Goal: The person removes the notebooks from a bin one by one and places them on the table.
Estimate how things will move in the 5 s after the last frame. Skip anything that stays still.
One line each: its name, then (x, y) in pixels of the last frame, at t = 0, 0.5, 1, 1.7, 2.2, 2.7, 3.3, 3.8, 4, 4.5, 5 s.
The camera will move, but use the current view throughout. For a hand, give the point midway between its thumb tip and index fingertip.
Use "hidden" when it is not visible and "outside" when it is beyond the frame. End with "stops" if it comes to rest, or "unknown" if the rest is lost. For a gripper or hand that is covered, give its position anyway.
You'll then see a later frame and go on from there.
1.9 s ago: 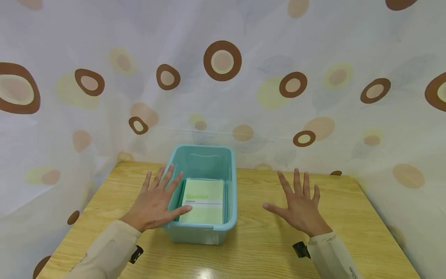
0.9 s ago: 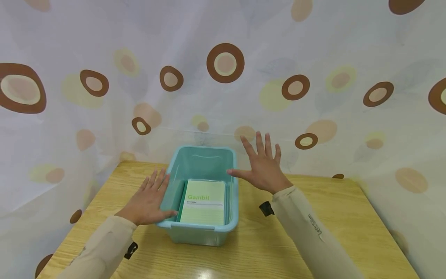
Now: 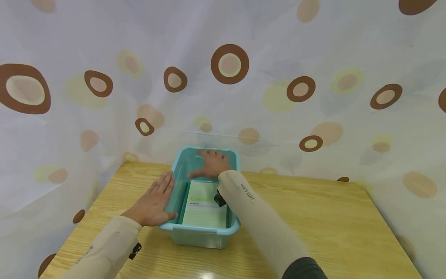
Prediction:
light green notebook: (204, 205) (204, 205) (204, 205) (197, 206) (197, 206) (198, 206) (199, 204) (200, 203) (201, 201) (203, 188) (220, 160)
right hand: (199, 161) (196, 176) (194, 185) (193, 185) (192, 184) (193, 180) (193, 178) (193, 174) (193, 171) (193, 153) (210, 122)

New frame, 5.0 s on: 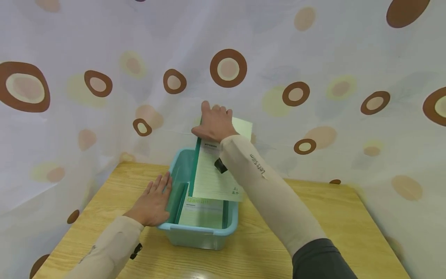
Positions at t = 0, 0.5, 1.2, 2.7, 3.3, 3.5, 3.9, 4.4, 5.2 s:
light green notebook: (220, 160) (271, 168) (273, 199) (262, 209) stops
right hand: (209, 123) (256, 133) (258, 168) (246, 184) (245, 178) (247, 170) (240, 150) (206, 163) (190, 189)

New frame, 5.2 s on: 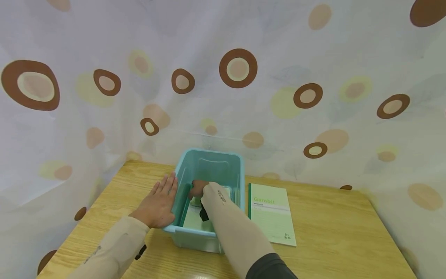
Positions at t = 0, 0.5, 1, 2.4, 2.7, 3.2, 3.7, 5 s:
light green notebook: (200, 211) (200, 210) (200, 210) (203, 208) (203, 208) (205, 206) (207, 198) (285, 183)
right hand: (196, 190) (197, 189) (197, 185) (195, 180) (196, 179) (196, 176) (198, 161) (269, 145)

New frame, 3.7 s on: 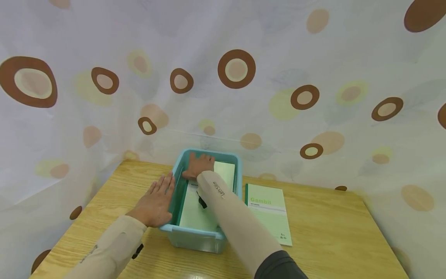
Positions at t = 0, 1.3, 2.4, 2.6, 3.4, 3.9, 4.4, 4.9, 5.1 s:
light green notebook: (205, 197) (280, 182) (318, 217) (317, 218) (314, 220) stops
right hand: (195, 161) (266, 145) (296, 184) (294, 185) (289, 188) (290, 187) (271, 165) (224, 164) (207, 171)

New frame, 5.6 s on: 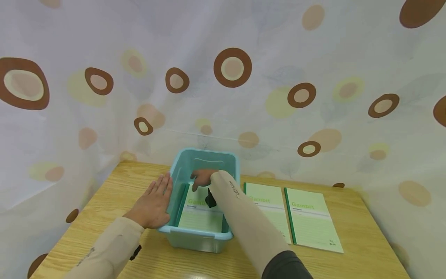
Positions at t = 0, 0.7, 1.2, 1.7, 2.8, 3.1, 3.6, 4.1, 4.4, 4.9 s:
light green notebook: (202, 208) (202, 208) (196, 209) (196, 209) (198, 208) (199, 207) (200, 205) (201, 199) (206, 189) (229, 157)
right hand: (197, 182) (196, 188) (193, 186) (191, 184) (191, 181) (192, 179) (192, 176) (193, 163) (198, 149) (223, 116)

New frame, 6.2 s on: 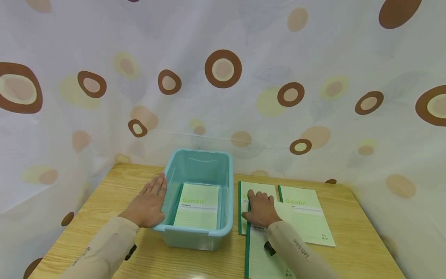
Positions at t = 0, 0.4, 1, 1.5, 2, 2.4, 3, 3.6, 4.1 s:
light green notebook: (272, 243) (267, 254) (266, 254) (265, 255) (263, 247) stops
right hand: (250, 205) (244, 214) (243, 215) (244, 214) (246, 190) (226, 166) (190, 171) (193, 184) (192, 188)

